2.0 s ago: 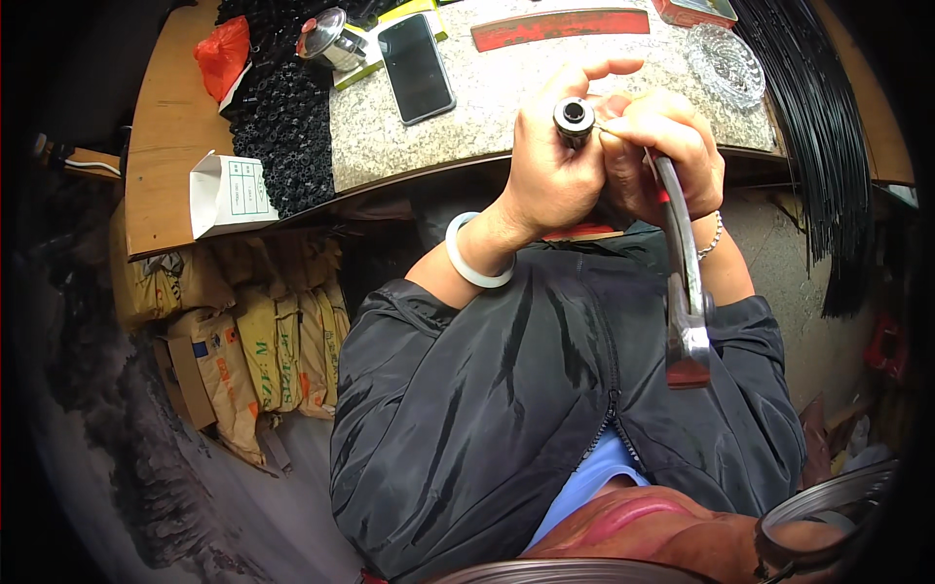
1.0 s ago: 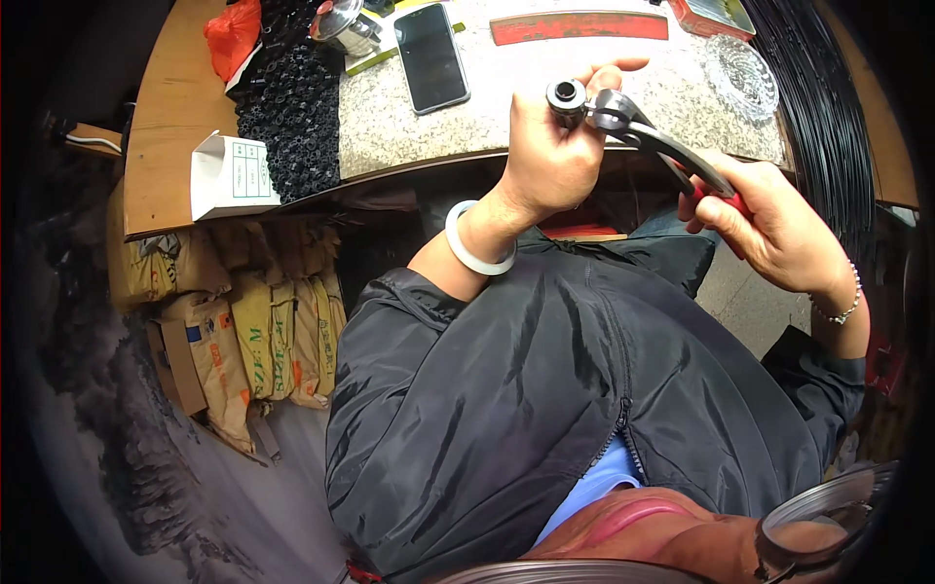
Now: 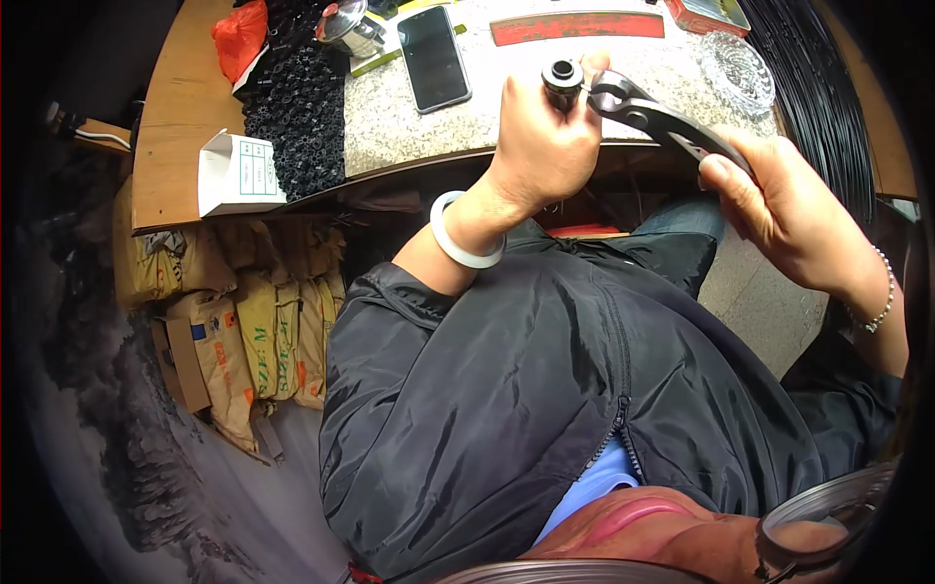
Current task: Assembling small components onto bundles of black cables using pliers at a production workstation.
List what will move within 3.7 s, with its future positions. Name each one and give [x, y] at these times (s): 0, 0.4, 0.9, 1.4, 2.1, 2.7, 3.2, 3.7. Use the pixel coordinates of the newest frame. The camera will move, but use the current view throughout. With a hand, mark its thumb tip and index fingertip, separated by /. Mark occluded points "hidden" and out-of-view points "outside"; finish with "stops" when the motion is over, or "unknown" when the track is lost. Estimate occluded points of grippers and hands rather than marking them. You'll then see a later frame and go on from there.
red-handled pliers: [678, 136] [661, 107] [681, 92] stops
black rib assembly with plastic hub: [562, 80] [530, 47] [611, 94] hidden hidden hidden hidden hidden
left hand: [595, 78]/[607, 93] [586, 32]/[605, 35] [595, 184]/[585, 172] [361, 312]/[327, 304] [541, 290]/[540, 219] [812, 492]/[860, 461] [600, 226]/[614, 193] [605, 218]/[617, 189]
right hand: [704, 162]/[689, 165] [686, 140]/[675, 96] [655, 164]/[658, 138] [621, 178]/[616, 159] [631, 190]/[634, 176] [817, 130]/[827, 125] [801, 83]/[813, 82] [819, 78]/[825, 85]

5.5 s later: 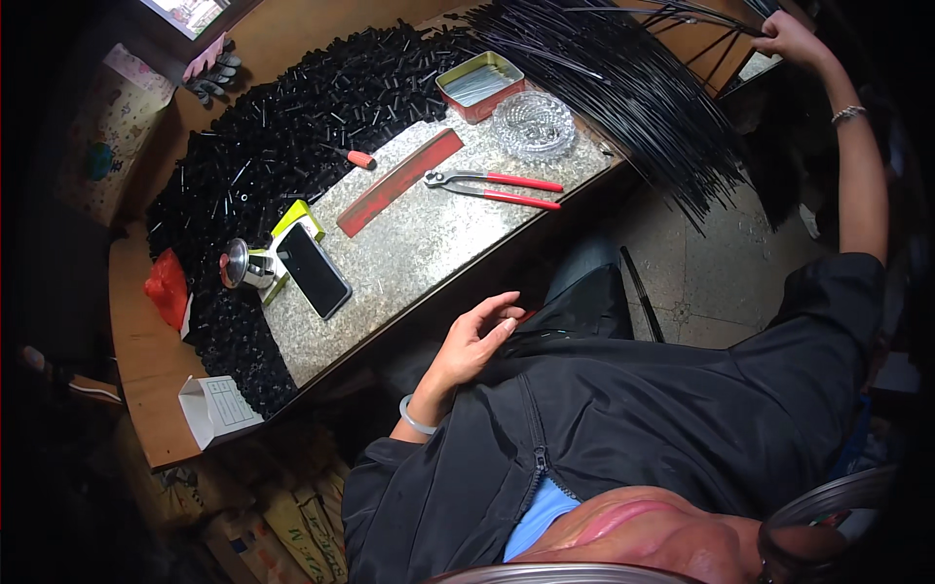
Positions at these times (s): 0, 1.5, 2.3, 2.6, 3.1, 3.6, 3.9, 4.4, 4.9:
bundle of thin black ribs: [701, 18] [390, 224] [403, 260] [431, 279] [448, 261] [478, 252] [480, 268] [524, 198] [445, 240]
single thin black rib: hidden hidden hidden [582, 66] outside [469, 194] hidden hidden hidden
left hand: [513, 324]/[517, 296] [356, 175]/[338, 137] [328, 202]/[339, 159] [339, 212]/[340, 169] [369, 185]/[374, 141] [412, 184]/[417, 146] [388, 185]/[387, 144] [414, 198]/[426, 179] [461, 260]/[450, 205]
right hand: [751, 40]/[763, 38] [557, 253]/[528, 237] [636, 106]/[643, 103] [614, 86]/[621, 90] [606, 25]/[606, 31] [494, 215]/[486, 218] [509, 305]/[494, 305] [577, 267]/[571, 285] [490, 267]/[489, 265]

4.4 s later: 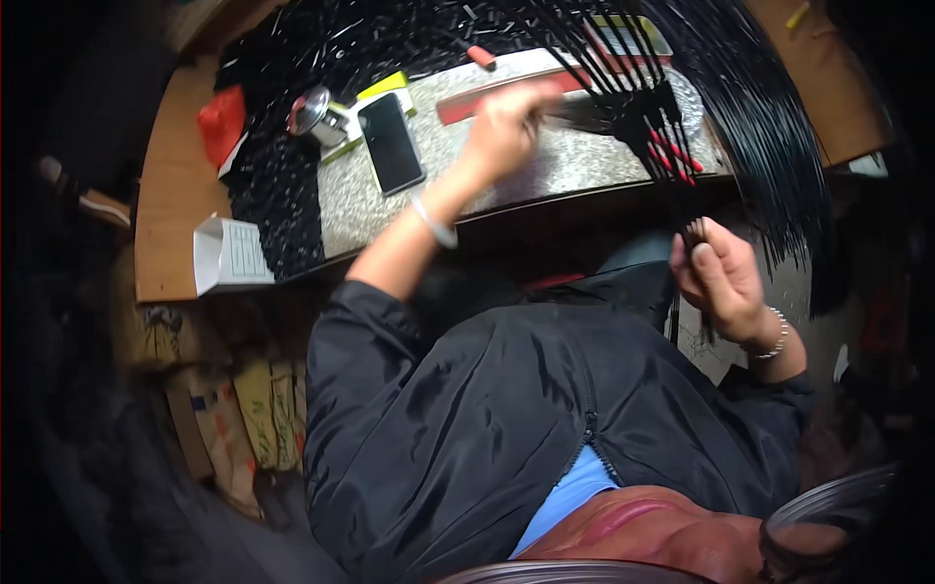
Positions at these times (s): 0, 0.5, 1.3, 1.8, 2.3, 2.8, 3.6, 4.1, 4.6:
bundle of thin black ribs: [665, 153] [548, 163] [548, 189] stops
short silver wire: hidden hidden hidden hidden hidden hidden hidden [623, 39] [535, 71]
left hand: [535, 109]/[554, 97] [563, 187]/[575, 129] [555, 210]/[603, 198] [556, 209]/[602, 201] [555, 212]/[601, 198] [556, 206]/[603, 194] [553, 202]/[604, 198] [567, 211]/[604, 195] [565, 209]/[603, 195]
right hand: [688, 241]/[671, 256] [577, 210]/[574, 208] [621, 60]/[624, 55] [519, 114]/[532, 124] [542, 64]/[546, 56] [624, 48]/[624, 42] [621, 47]/[623, 41] [613, 32]/[615, 29] [541, 66]/[542, 63]

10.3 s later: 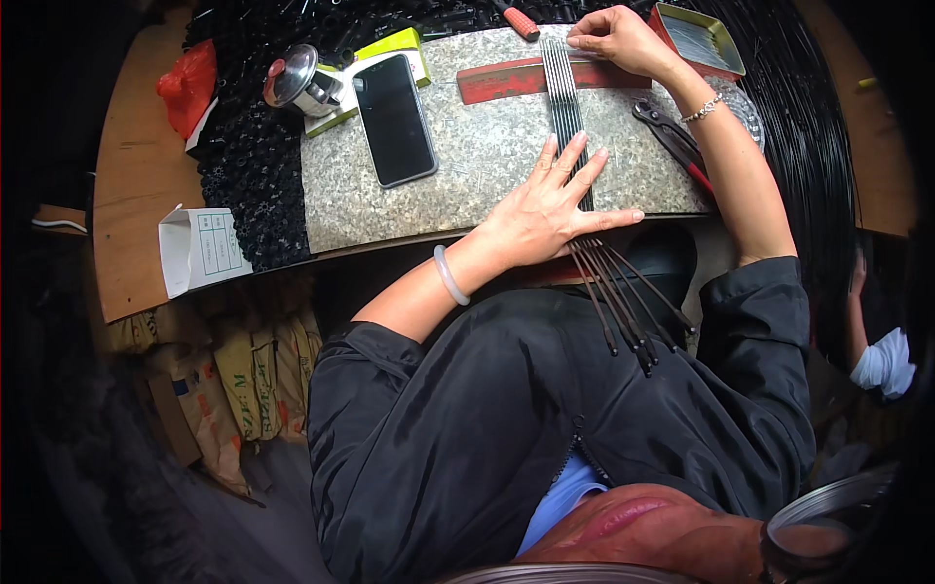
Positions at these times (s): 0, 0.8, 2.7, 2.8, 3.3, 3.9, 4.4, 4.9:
bundle of thin black ribs: [577, 190] [576, 190] [575, 181] [566, 167] [608, 207] [613, 220] [607, 220] [588, 204]
short silver wire: hidden hidden hidden hidden [725, 156] [702, 304] [664, 323] [644, 282]
left hand: [585, 220]/[646, 216] [583, 223]/[645, 216] [578, 232]/[641, 211] [564, 237]/[628, 208] [669, 292]/[706, 249] [655, 300]/[670, 274] [655, 322]/[666, 285] [634, 325]/[669, 264]
right hand: [576, 39]/[582, 42] [572, 39]/[578, 41] [680, 42]/[678, 34] [672, 40]/[673, 36] [738, 179]/[735, 160] [713, 317]/[729, 313] [689, 329]/[708, 322] [692, 404]/[803, 331]

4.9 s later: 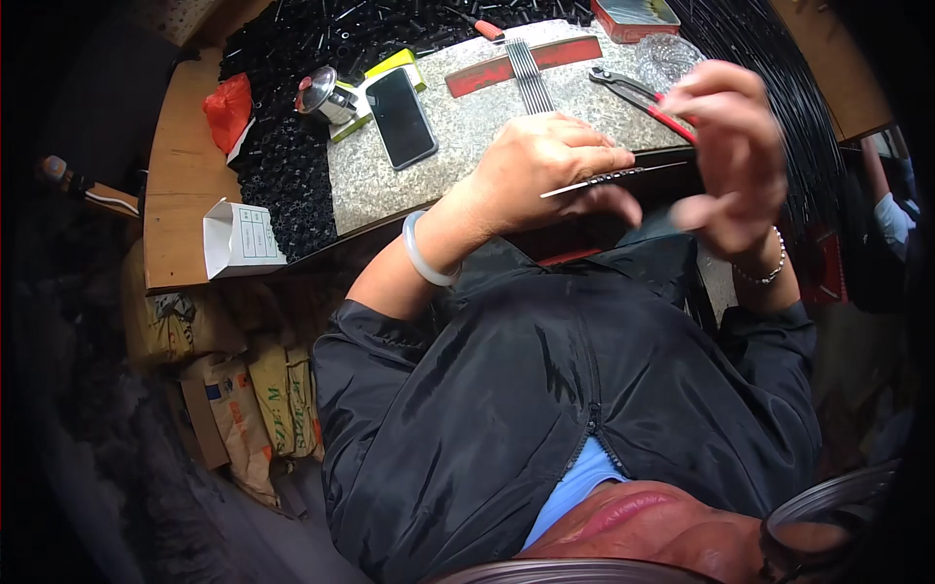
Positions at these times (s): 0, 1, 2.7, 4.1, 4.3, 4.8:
bundle of thin black ribs: [544, 120] [634, 215] [603, 268] [599, 305] [595, 311] [594, 314]
short silver wire: hidden hidden hidden [613, 165] [602, 171] [597, 175]
small black plastic hub pieces: hidden hidden hidden [511, 103] [511, 139] [527, 157]
left hand: [616, 220]/[626, 154] [556, 203]/[551, 205] [431, 27]/[414, 21] [519, 103]/[531, 99] [526, 141]/[544, 144] [542, 158]/[559, 158]
right hand: [663, 220]/[698, 87] [660, 345]/[666, 274] [614, 162]/[588, 187] [611, 188]/[586, 200] [604, 201]/[592, 207] [592, 210]/[575, 207]

